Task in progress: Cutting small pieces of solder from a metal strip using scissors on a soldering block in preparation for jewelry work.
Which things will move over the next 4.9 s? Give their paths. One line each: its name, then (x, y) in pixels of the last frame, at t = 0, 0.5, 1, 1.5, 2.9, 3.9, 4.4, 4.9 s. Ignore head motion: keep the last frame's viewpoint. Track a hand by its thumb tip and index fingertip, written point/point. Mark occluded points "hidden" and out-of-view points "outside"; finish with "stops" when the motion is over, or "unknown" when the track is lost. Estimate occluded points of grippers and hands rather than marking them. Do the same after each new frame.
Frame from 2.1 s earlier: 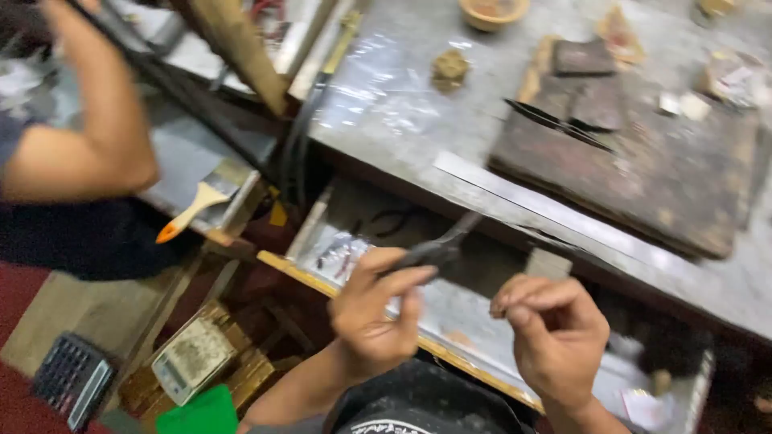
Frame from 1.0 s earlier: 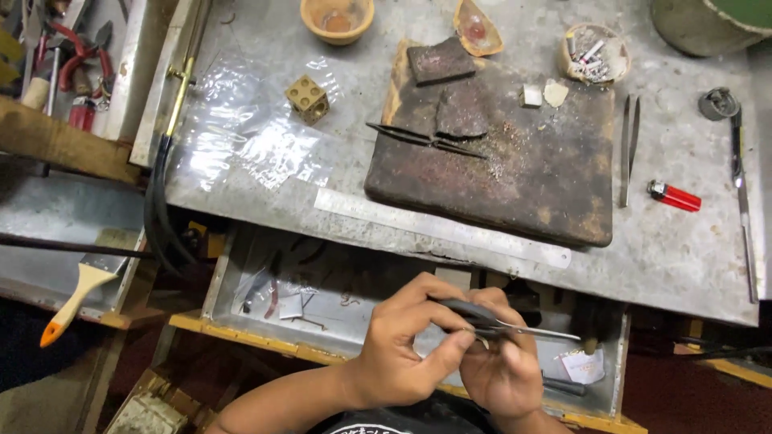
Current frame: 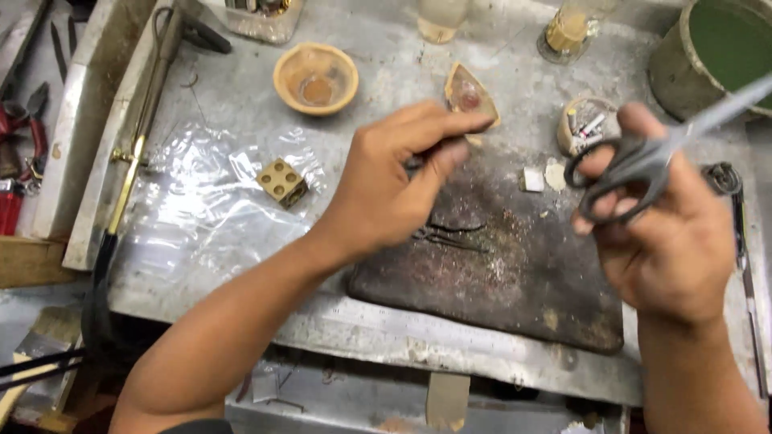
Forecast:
black-handled scissors: (661, 153) (567, 241) (557, 259) (513, 298) stops
small metal solder strip: hidden hidden (513, 233) (493, 231) (490, 240) stops
left hand: (462, 153)/(490, 115) (519, 245)/(528, 245) (510, 219)/(508, 224) (493, 210)/(481, 228) (493, 223)/(480, 237) stops
right hand: (609, 202)/(627, 116) (520, 269)/(547, 224) (530, 295)/(525, 245) (514, 339)/(479, 290) (514, 340)/(485, 304) (501, 338)/(483, 296) (522, 344)/(481, 295) (518, 339)/(483, 293)

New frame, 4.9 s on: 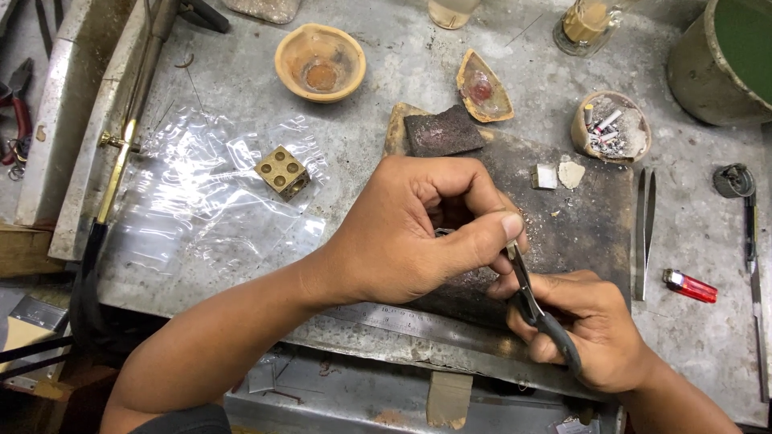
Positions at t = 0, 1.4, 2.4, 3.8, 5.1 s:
black-handled scissors: (531, 306) (536, 304) (532, 303) (543, 277) (533, 270)
small metal solder strip: (511, 247) (509, 242) (508, 244) (500, 227) (526, 218)
left hand: (520, 224)/(503, 242) (520, 218)/(499, 235) (518, 220)/(499, 238) (493, 223)/(502, 223) (517, 221)/(517, 219)
right hand: (534, 347)/(494, 294) (540, 341)/(497, 293) (528, 341)/(494, 288) (551, 315)/(527, 265) (521, 305)/(506, 240)

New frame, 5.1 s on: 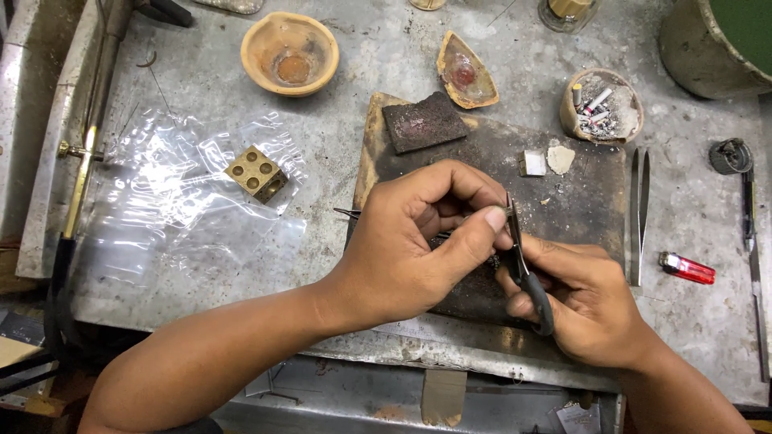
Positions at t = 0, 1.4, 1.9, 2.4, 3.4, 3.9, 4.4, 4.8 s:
black-handled scissors: (521, 265) (520, 282) (515, 280) (514, 280) (513, 288) (508, 282) (504, 275) (510, 280)
small metal solder strip: (507, 213) (496, 229) (491, 229) (486, 230) (484, 235) (482, 231) (477, 223) (478, 221)
left hand: (497, 218)/(498, 214) (495, 237)/(484, 242) (485, 233)/(476, 246) (480, 237)/(469, 250) (478, 244)/(464, 260) (474, 239)/(460, 254) (471, 228)/(457, 249) (472, 231)/(464, 248)
right hand: (509, 303)/(493, 234) (522, 330)/(484, 259) (509, 321)/(485, 268) (506, 321)/(489, 285) (512, 334)/(509, 313) (503, 325)/(477, 273) (498, 316)/(481, 284) (502, 317)/(484, 286)

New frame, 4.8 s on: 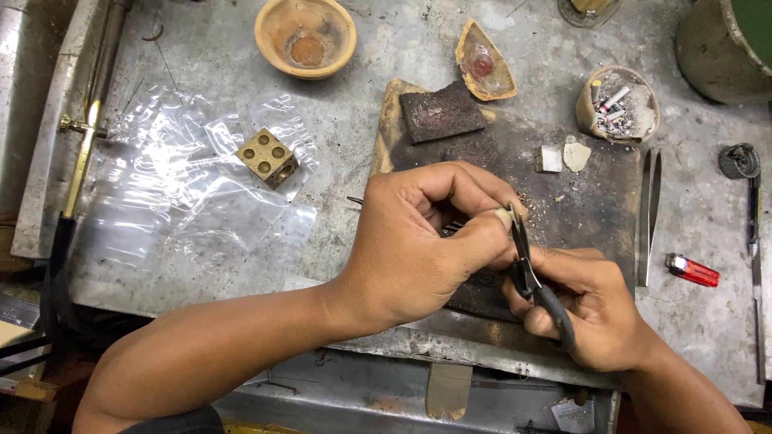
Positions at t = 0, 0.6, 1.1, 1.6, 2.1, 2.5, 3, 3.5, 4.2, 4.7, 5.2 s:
black-handled scissors: (530, 276) (524, 271) (523, 268) (525, 272) (523, 270) (534, 274) (532, 272) (532, 271) (532, 271) (529, 268) (527, 230)
small metal solder strip: (509, 215) (508, 212) (508, 213) (508, 212) (508, 212) (514, 210) (516, 212) (517, 212) (519, 215) (512, 211) (481, 173)
left hand: (500, 225)/(494, 242) (502, 222)/(491, 241) (498, 220)/(492, 239) (500, 224)/(494, 243) (497, 220)/(490, 243) (510, 217)/(496, 237) (511, 217)/(496, 237) (513, 216)/(503, 234) (517, 216)/(503, 235) (511, 213)/(499, 231) (475, 183)/(464, 198)
right hand: (522, 313)/(500, 281) (517, 309)/(503, 288) (508, 305)/(495, 259) (512, 306)/(493, 268) (510, 306)/(491, 260) (528, 311)/(514, 294) (518, 300)/(503, 278) (519, 305)/(497, 268) (520, 306)/(498, 268) (520, 307)/(499, 267) (533, 259)/(504, 241)

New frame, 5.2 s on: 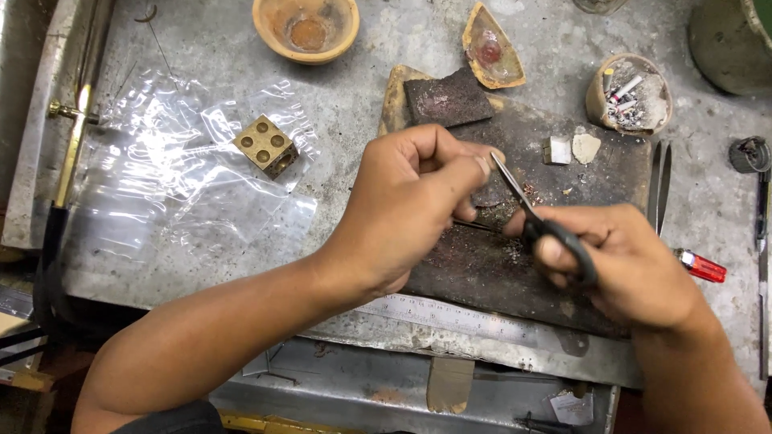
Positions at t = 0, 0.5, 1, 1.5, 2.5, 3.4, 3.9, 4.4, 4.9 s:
black-handled scissors: (534, 222) (530, 214) (531, 218) (538, 221) (550, 261) (537, 268) stops
small metal solder strip: (490, 162) hidden hidden hidden (533, 201) (523, 211) stops
left hand: (483, 173)/(472, 188) (475, 178)/(453, 191) (479, 180)/(460, 192) (485, 179)/(461, 193) (525, 204)/(530, 222) (508, 216)/(508, 242) (500, 218)/(501, 240) (511, 220)/(506, 236) (511, 216)/(506, 236)
right hand: (541, 252)/(510, 233) (539, 232)/(509, 236) (541, 236)/(511, 238) (547, 238)/(516, 244) (547, 308)/(513, 241) (527, 307)/(508, 268) (524, 305)/(521, 285) (539, 320)/(503, 255) (532, 311)/(513, 284)

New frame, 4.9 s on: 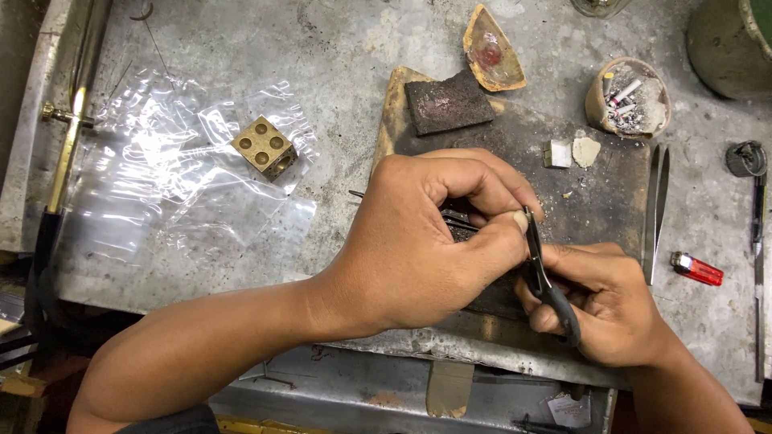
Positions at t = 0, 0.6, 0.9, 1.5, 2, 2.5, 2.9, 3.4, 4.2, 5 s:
black-handled scissors: (539, 274) (543, 275) (544, 276) (539, 274) (533, 253) (532, 225) (540, 226) (541, 228) (566, 231) (548, 267)
small metal solder strip: (525, 216) (528, 215) (530, 217) (523, 215) (506, 190) hidden hidden hidden hidden (535, 204)
left hand: (516, 223)/(512, 244) (520, 224)/(516, 241) (523, 221)/(516, 242) (516, 226)/(514, 246) (500, 195)/(502, 215) (487, 172)/(465, 198) (489, 183)/(473, 203) (487, 191)/(480, 206) (513, 181)/(516, 181) (524, 214)/(515, 225)
right hand: (535, 317)/(514, 289) (537, 317)/(512, 282) (539, 320)/(507, 269) (531, 315)/(505, 270) (524, 291)/(509, 269) (537, 244)/(508, 239) (547, 247)/(517, 244) (554, 253)/(519, 245) (570, 274)/(527, 239) (544, 308)/(511, 245)

